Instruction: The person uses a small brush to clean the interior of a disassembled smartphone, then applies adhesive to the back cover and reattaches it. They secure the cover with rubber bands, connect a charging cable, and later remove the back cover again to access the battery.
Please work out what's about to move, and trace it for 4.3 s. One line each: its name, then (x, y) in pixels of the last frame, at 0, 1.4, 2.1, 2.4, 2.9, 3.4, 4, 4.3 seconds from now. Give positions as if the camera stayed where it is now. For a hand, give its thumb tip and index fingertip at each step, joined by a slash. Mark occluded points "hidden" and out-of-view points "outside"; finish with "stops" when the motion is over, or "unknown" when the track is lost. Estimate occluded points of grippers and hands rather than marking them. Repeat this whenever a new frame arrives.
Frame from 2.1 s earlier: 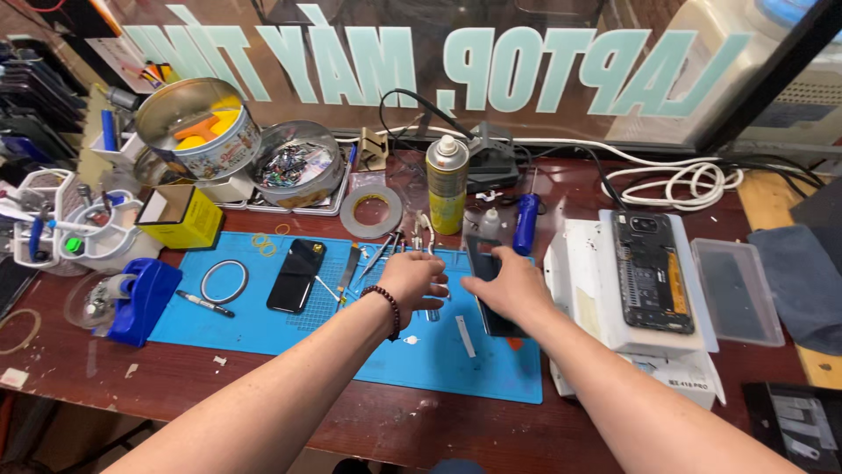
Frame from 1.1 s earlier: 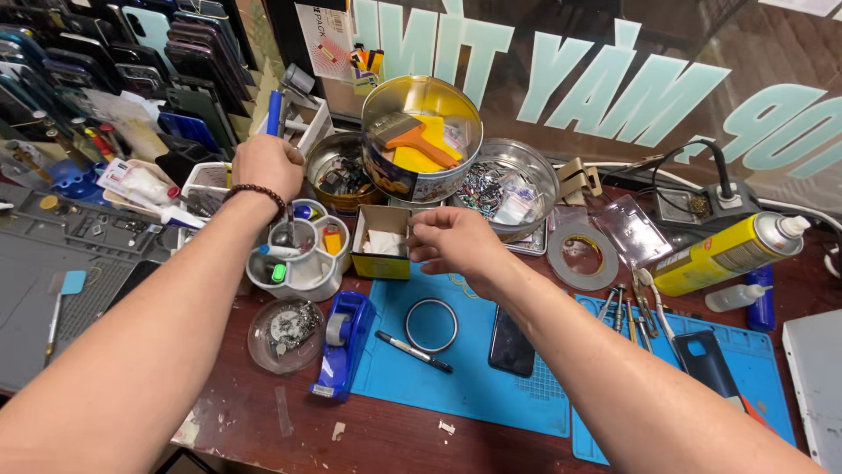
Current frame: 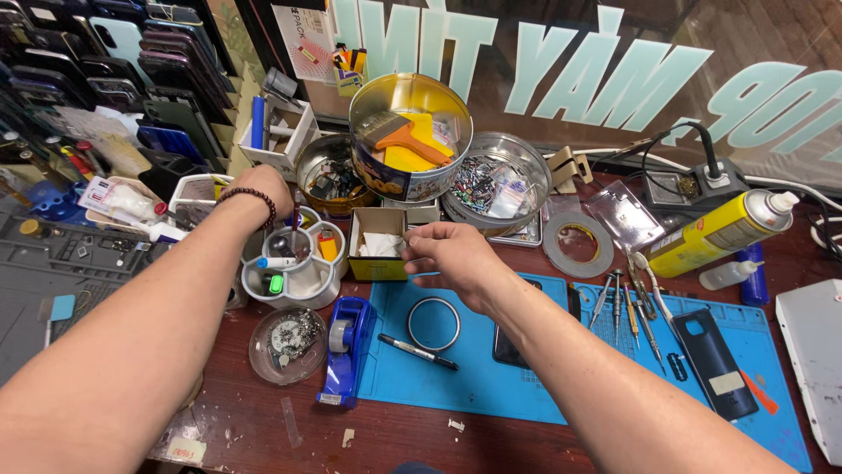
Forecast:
yellow T-7000 glue tube: hidden outside (195, 148) (422, 243) (593, 313) (777, 359) outside outside
small white glue cap: hidden (55, 242) (200, 278) (292, 301) (521, 357) hidden hidden hidden
left hand: (287, 209)/(281, 200) (33, 226)/(38, 245) (202, 195)/(208, 176) (401, 287)/(403, 262) (577, 333)/(570, 325) (742, 345)/(736, 340) outside outside
right hand: (412, 241)/(406, 240) (111, 172)/(118, 202) (192, 158)/(198, 164) (441, 216)/(425, 232) (680, 297)/(601, 304) (802, 358)/(777, 351) outside outside

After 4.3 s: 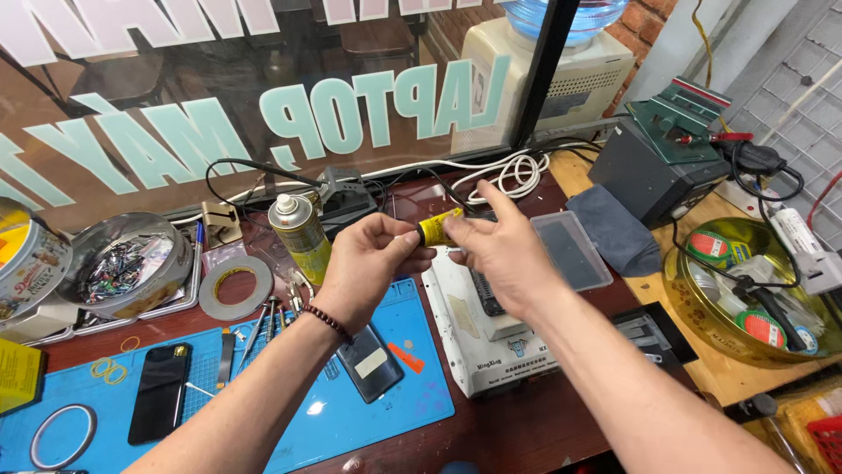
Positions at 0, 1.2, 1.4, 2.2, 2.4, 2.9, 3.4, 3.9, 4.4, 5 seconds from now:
yellow T-7000 glue tube: (441, 226) (536, 203) (525, 205) (471, 190) (467, 190) (486, 187) (503, 191) (516, 197) (523, 210) (538, 227)
left hand: (413, 233)/(414, 236) (374, 313)/(373, 316) (393, 319)/(387, 320) (462, 240)/(442, 227) stops
right hand: (454, 218)/(450, 198) (534, 203)/(523, 196) (525, 201)/(515, 198) (467, 192)/(464, 183) (465, 191)/(463, 183) (481, 190)/(478, 183) (498, 192)/(493, 188) (512, 194)/(508, 192) (521, 206)/(515, 205) (535, 224)/(529, 221)

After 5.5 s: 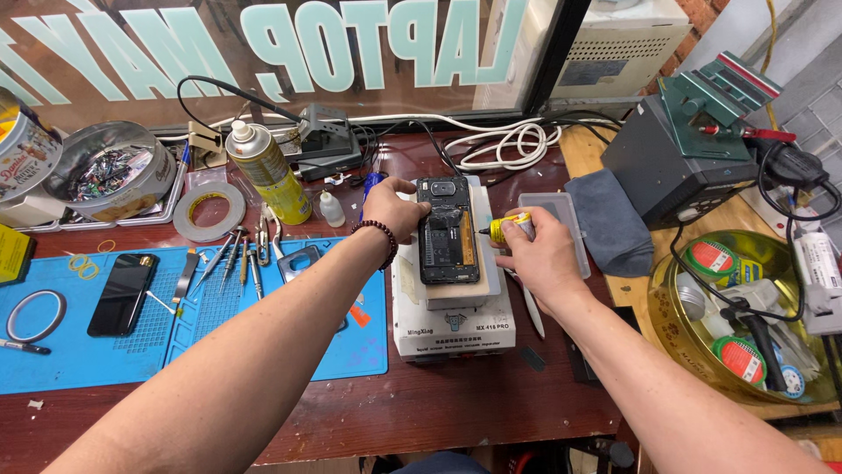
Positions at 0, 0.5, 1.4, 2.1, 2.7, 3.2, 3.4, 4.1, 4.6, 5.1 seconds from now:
yellow T-7000 glue tube: (510, 229) (519, 255) (459, 257) (484, 255) (506, 257) (509, 243) (462, 216) (439, 227) (438, 216) (440, 197)
left hand: (430, 207)/(415, 192) (432, 208)/(417, 192) (436, 240)/(413, 216) (438, 255)/(415, 224) (436, 256)/(412, 227) (412, 234)/(398, 230) (391, 238)/(392, 231) (410, 253)/(416, 245) (411, 245)/(417, 239) (412, 242)/(418, 234)
right hand: (505, 224)/(503, 218) (512, 253)/(508, 246) (455, 260)/(456, 246) (481, 261)/(482, 249) (500, 258)/(498, 253) (498, 242)/(493, 238) (464, 227)/(463, 204) (431, 230)/(429, 216) (429, 214)/(429, 202) (433, 196)/(432, 186)

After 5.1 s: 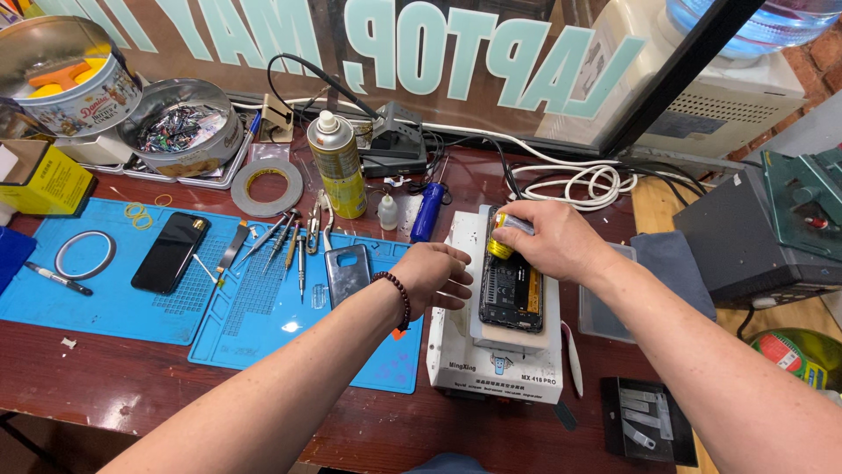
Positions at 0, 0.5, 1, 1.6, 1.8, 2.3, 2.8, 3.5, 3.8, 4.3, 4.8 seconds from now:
yellow T-7000 glue tube: (505, 236) (506, 228) (507, 218) (510, 209) (511, 204) (513, 192) (516, 178) (559, 185) (576, 191) (467, 204) (333, 231)
left hand: (462, 271)/(468, 263) (462, 271)/(466, 263) (459, 268)/(464, 263) (467, 265)/(470, 259) (467, 264)/(470, 258) (467, 261)/(471, 254) (475, 257)/(480, 256) (461, 247)/(464, 239) (475, 235)/(476, 226) (457, 175)/(476, 197) (342, 240)/(348, 242)
right hand: (499, 234)/(498, 221) (499, 226)/(501, 214) (501, 215)/(504, 204) (503, 205)/(505, 201) (503, 200)/(506, 198) (504, 188)/(507, 187) (510, 174)/(510, 169) (554, 178)/(551, 173) (572, 184)/(570, 179) (473, 232)/(472, 185) (417, 279)/(410, 263)

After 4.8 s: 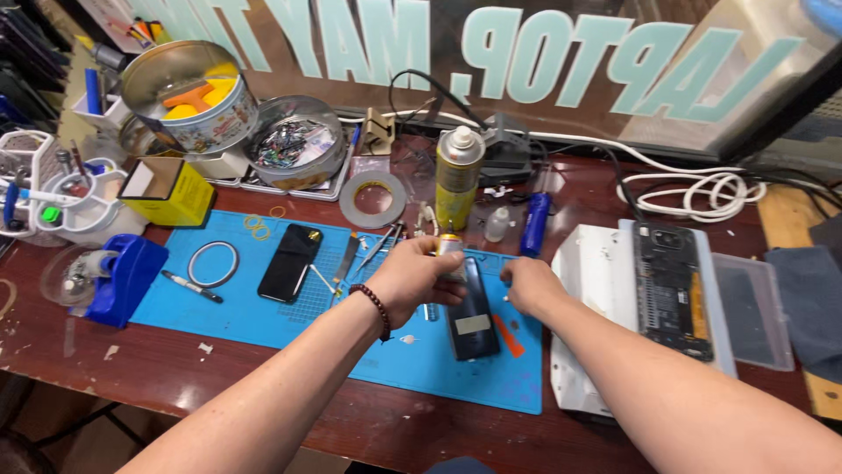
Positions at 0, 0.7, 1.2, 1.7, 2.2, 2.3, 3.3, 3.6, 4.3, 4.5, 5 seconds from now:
yellow T-7000 glue tube: (449, 248) (519, 254) (569, 263) (586, 268) (586, 267) (586, 267) (563, 265) (572, 269) (571, 258) stops
small white glue cap: (507, 298) (553, 195) (604, 211) (614, 220) (617, 215) (616, 217) (609, 226) (613, 226) (624, 218) (623, 218) (629, 215)
left hand: (460, 258)/(462, 259) (530, 264)/(537, 261) (587, 280)/(594, 272) (607, 286)/(609, 284) (608, 286)/(610, 280) (607, 289)/(609, 282) (583, 291)/(584, 277) (589, 294)/(595, 279) (588, 283)/(590, 264) (590, 283)/(592, 266) (596, 280)/(597, 264)
right hand: (515, 295)/(505, 278) (569, 181)/(566, 172) (633, 205)/(628, 194) (647, 214)/(641, 200) (650, 212)/(646, 198) (650, 214)/(646, 198) (629, 222)/(629, 207) (640, 221)/(636, 207) (651, 218)/(646, 204) (653, 218)/(647, 206) (661, 216)/(655, 202)

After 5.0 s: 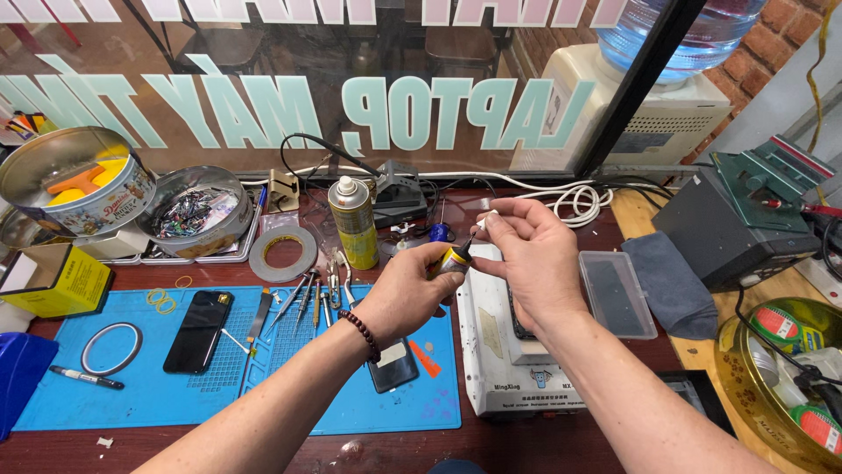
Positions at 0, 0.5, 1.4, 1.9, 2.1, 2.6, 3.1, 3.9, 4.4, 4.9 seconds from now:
yellow T-7000 glue tube: (454, 261) (453, 263) (454, 263) (435, 267) (420, 271) (365, 296) (271, 341) (266, 354) stops
small white glue cap: (483, 221) (483, 225) (469, 247) (457, 257) (442, 262) (391, 287) (289, 331) (291, 338) stops
dark blue phone back cover: (389, 362) (389, 362) (389, 362) (389, 362) (389, 362) (389, 362) (389, 362) (390, 346) (506, 293) (532, 297)
left hand: (464, 276)/(467, 264) (464, 278)/(467, 266) (466, 279)/(467, 264) (446, 280)/(446, 260) (431, 287)/(432, 269) (379, 310)/(381, 294) (279, 341)/(261, 324) (360, 317)/(355, 313) (461, 250)/(467, 242) (501, 260)/(488, 247)
right hand: (492, 216)/(489, 207) (491, 220)/(489, 210) (477, 238)/(473, 227) (468, 245)/(465, 254) (456, 256)/(456, 266) (395, 276)/(404, 292) (416, 300)/(417, 300) (418, 329)/(414, 330) (540, 268)/(536, 260) (543, 282)/(551, 265)

